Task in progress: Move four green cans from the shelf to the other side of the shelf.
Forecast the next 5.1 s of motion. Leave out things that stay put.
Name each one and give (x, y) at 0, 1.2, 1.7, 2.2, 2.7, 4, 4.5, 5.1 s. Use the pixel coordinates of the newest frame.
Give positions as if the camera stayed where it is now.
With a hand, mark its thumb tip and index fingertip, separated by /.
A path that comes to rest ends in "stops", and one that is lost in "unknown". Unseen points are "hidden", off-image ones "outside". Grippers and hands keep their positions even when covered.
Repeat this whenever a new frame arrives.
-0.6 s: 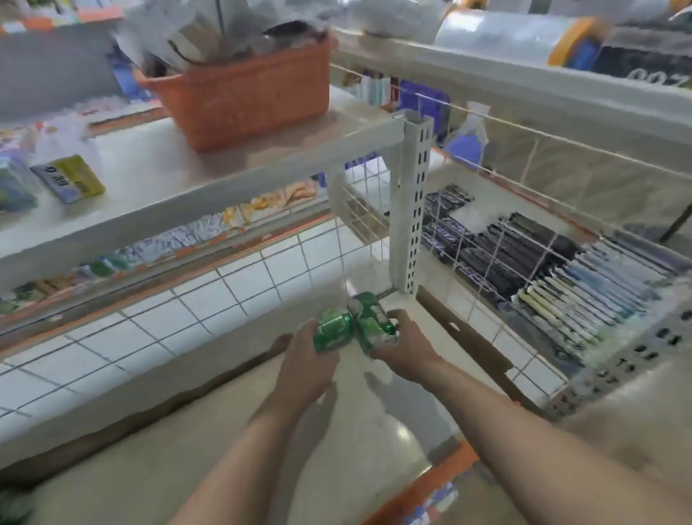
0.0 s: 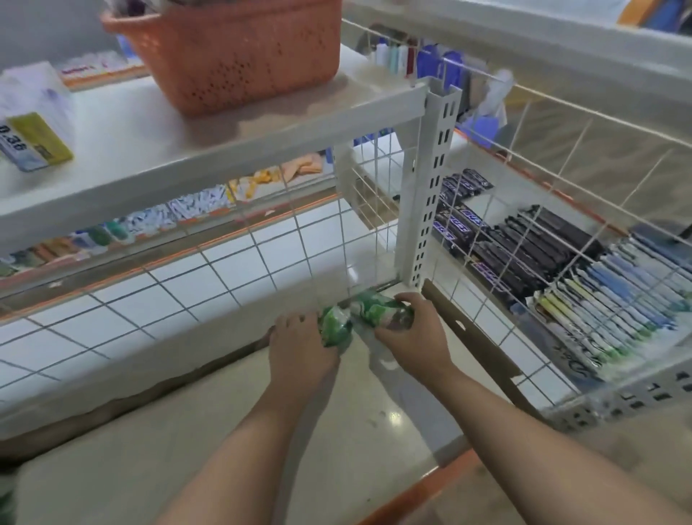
green drink can: (335, 326) (321, 332) (321, 333) (321, 333) (321, 333) outside outside outside
green drink can: (383, 311) (397, 323) (397, 324) (397, 322) (397, 322) outside outside outside
left hand: (336, 344)/(320, 322) (347, 354)/(329, 327) (344, 358)/(334, 332) (344, 355)/(327, 330) (342, 360)/(325, 329) outside outside outside
right hand: (372, 328)/(390, 300) (375, 345)/(393, 314) (376, 347)/(392, 316) (380, 347)/(395, 317) (374, 346)/(393, 316) outside outside outside

